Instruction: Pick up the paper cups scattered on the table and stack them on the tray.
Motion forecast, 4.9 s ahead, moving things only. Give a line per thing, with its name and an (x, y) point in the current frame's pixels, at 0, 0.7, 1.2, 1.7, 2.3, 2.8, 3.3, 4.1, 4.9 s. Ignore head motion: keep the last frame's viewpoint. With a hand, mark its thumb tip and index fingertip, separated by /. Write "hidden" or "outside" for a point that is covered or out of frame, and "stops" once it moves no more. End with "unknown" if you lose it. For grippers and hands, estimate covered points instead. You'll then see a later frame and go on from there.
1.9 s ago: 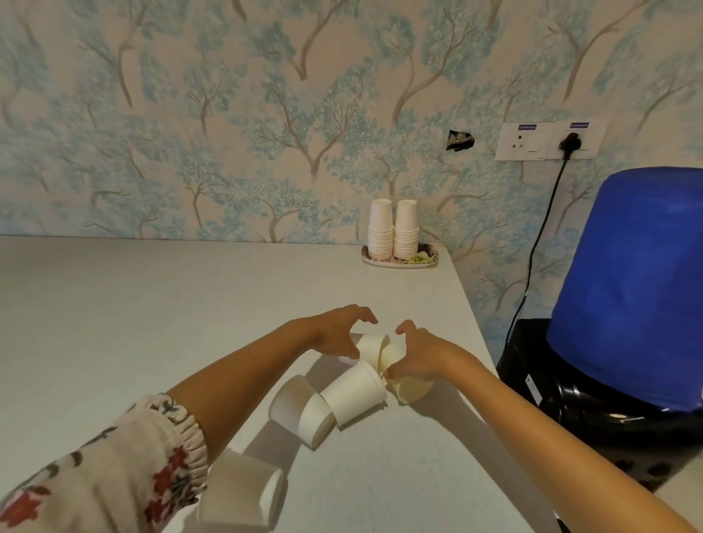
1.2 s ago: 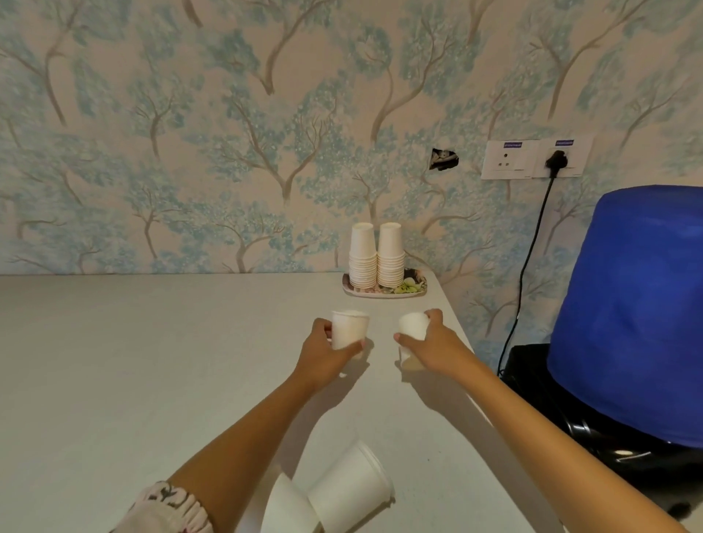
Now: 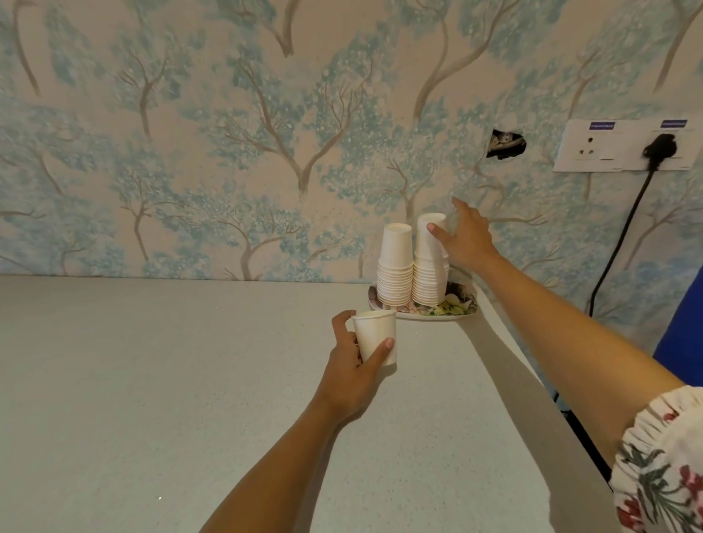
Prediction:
white paper cup: (376, 335) (364, 318) (438, 208) (433, 239) stops
left hand: (391, 341)/(359, 311) (345, 320)/(352, 330) (347, 318)/(351, 319) (355, 321)/(353, 320) (399, 370)/(376, 357) (386, 485)/(364, 427) outside outside outside
right hand: (431, 229)/(454, 204) (359, 341)/(363, 300) (435, 202)/(455, 185) (437, 209)/(452, 202) (432, 272)/(437, 272) (370, 372)/(370, 355) outside outside outside

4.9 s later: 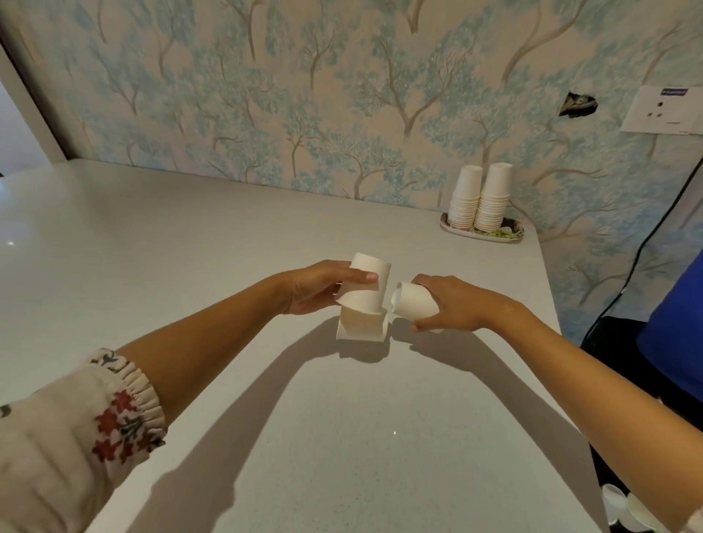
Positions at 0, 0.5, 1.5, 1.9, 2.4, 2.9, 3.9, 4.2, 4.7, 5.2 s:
white paper cup: (415, 302) (473, 235) (483, 149) (469, 168) (461, 173) (461, 173) hidden hidden hidden hidden
white paper cup: (365, 281) (380, 228) (412, 228) (410, 229) (403, 228) (404, 228) (412, 228) (416, 228) (437, 207) (508, 158)
white paper cup: (361, 322) (409, 251) (434, 248) (434, 249) (431, 247) (458, 217) (469, 177) stops
left hand: (373, 281)/(377, 279) (382, 214)/(382, 224) (411, 217)/(407, 222) (406, 218)/(402, 222) (397, 219)/(396, 225) (400, 218)/(396, 223) (408, 218)/(403, 222) (411, 216)/(406, 217) (407, 216)/(415, 217) (410, 218)/(416, 222)
right hand: (410, 330)/(406, 292) (468, 226)/(466, 233) (473, 151)/(501, 135) (469, 166)/(486, 154) (426, 241)/(427, 223) (452, 215)/(459, 201) (464, 166)/(471, 161) (415, 203)/(413, 204) (435, 197)/(441, 185) (497, 157)/(522, 142)

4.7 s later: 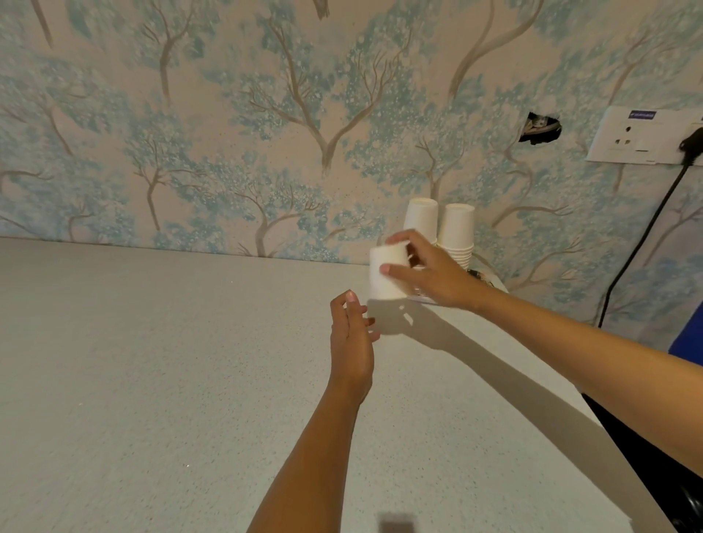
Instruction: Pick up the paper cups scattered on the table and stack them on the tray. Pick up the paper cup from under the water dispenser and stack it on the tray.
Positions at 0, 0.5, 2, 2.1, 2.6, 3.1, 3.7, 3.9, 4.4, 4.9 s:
white paper cup: (390, 271) (469, 195) (457, 224) stops
left hand: (350, 294)/(360, 291) (355, 296)/(360, 296) (463, 404)/(435, 359) (472, 422)/(441, 373) outside/(517, 455) outside outside outside outside outside
right hand: (389, 259)/(394, 239) (460, 195)/(485, 174) (475, 410)/(486, 369) (495, 438)/(506, 395) outside/(603, 493) outside outside outside outside outside

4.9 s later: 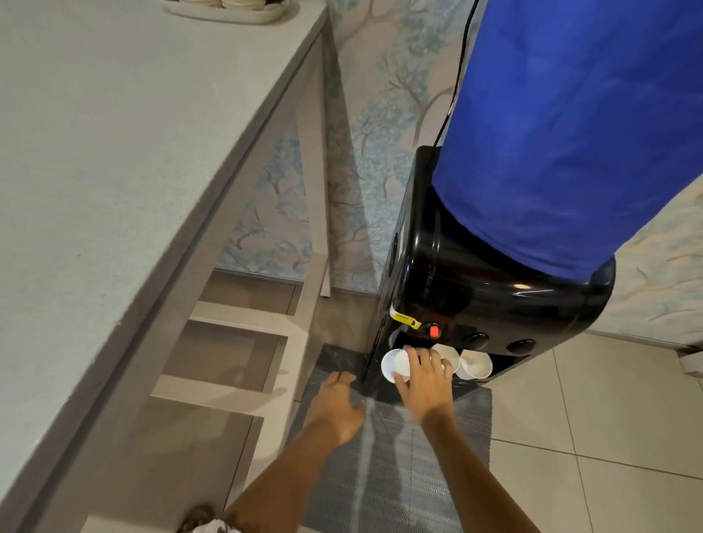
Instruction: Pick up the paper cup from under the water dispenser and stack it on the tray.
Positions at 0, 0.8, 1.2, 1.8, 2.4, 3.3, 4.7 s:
white paper cup: (398, 366) (357, 254) (278, 81) outside outside outside outside
left hand: (364, 401)/(354, 372) (364, 285)/(351, 233) (296, 108)/(280, 55) outside outside outside (438, 155)/(437, 121)
right hand: (398, 375)/(409, 353) (333, 258)/(369, 223) (227, 54)/(297, 16) outside (132, 23)/(167, 12) (138, 29)/(170, 13) (483, 263)/(493, 246)

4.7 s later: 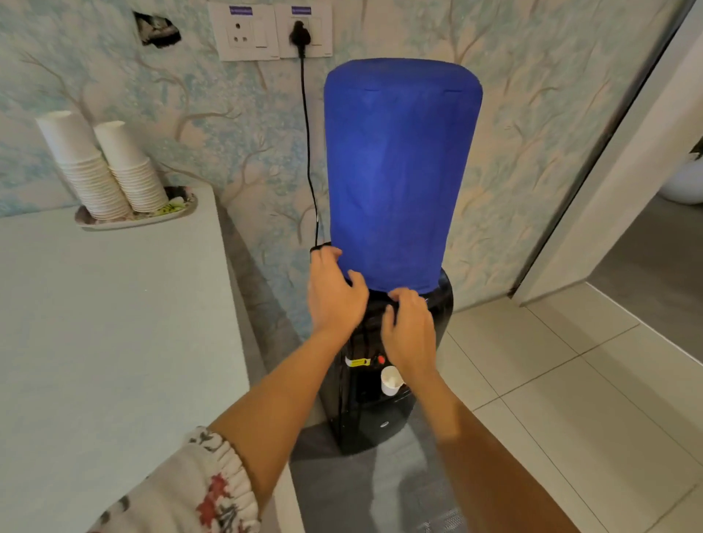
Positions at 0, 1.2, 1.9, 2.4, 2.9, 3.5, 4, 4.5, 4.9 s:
white paper cup: (391, 380) (394, 378) (397, 395) (409, 394) (429, 343) (258, 223) (61, 230) (41, 220) (56, 222)
white paper cup: hidden (414, 367) (416, 378) (433, 384) (449, 339) (310, 292) (106, 281) (69, 227) (107, 157)
left hand: (355, 273)/(348, 259) (396, 397)/(392, 378) (387, 409)/(383, 395) (395, 405)/(395, 388) (405, 345)/(422, 344) (264, 253)/(264, 252) (76, 254)/(84, 261) (31, 238)/(59, 247) (43, 233)/(61, 238)
right hand: (394, 308)/(394, 299) (424, 391)/(418, 377) (424, 394)/(417, 383) (432, 394)/(429, 392) (439, 355)/(440, 350) (338, 276)/(331, 272) (142, 246)/(139, 264) (83, 226)/(118, 220) (118, 159)/(146, 147)

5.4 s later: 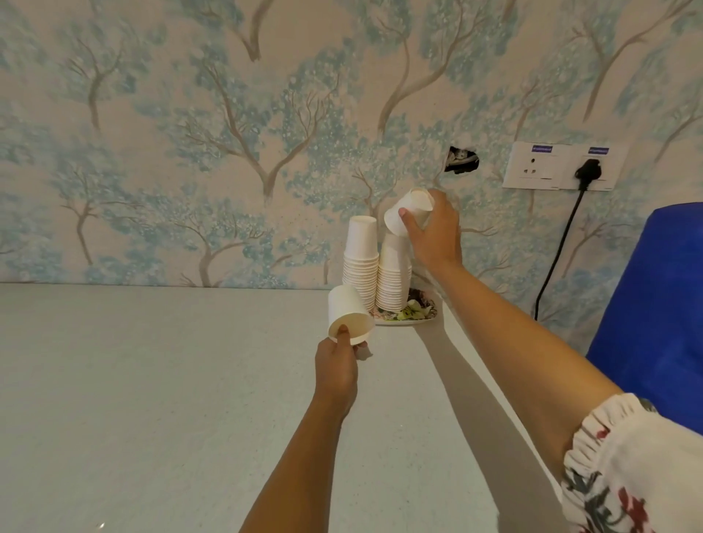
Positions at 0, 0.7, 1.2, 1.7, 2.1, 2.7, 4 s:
white paper cup: (349, 314) (352, 312) (353, 315) (357, 280) (373, 204) (360, 237) (361, 238)
white paper cup: (409, 212) (396, 239) (395, 242) (395, 242) (395, 242) hidden (392, 250)
left hand: (342, 325)/(352, 329) (347, 325)/(357, 327) (345, 331)/(343, 319) (358, 322)/(352, 328) (356, 318)/(350, 328) (352, 319)/(349, 327) (352, 322)/(350, 328)
right hand: (403, 212)/(425, 197) (396, 229)/(407, 220) (342, 280)/(355, 294) (347, 266)/(363, 255) (365, 205)/(388, 182) (369, 225)/(366, 219) (395, 246)/(404, 230)

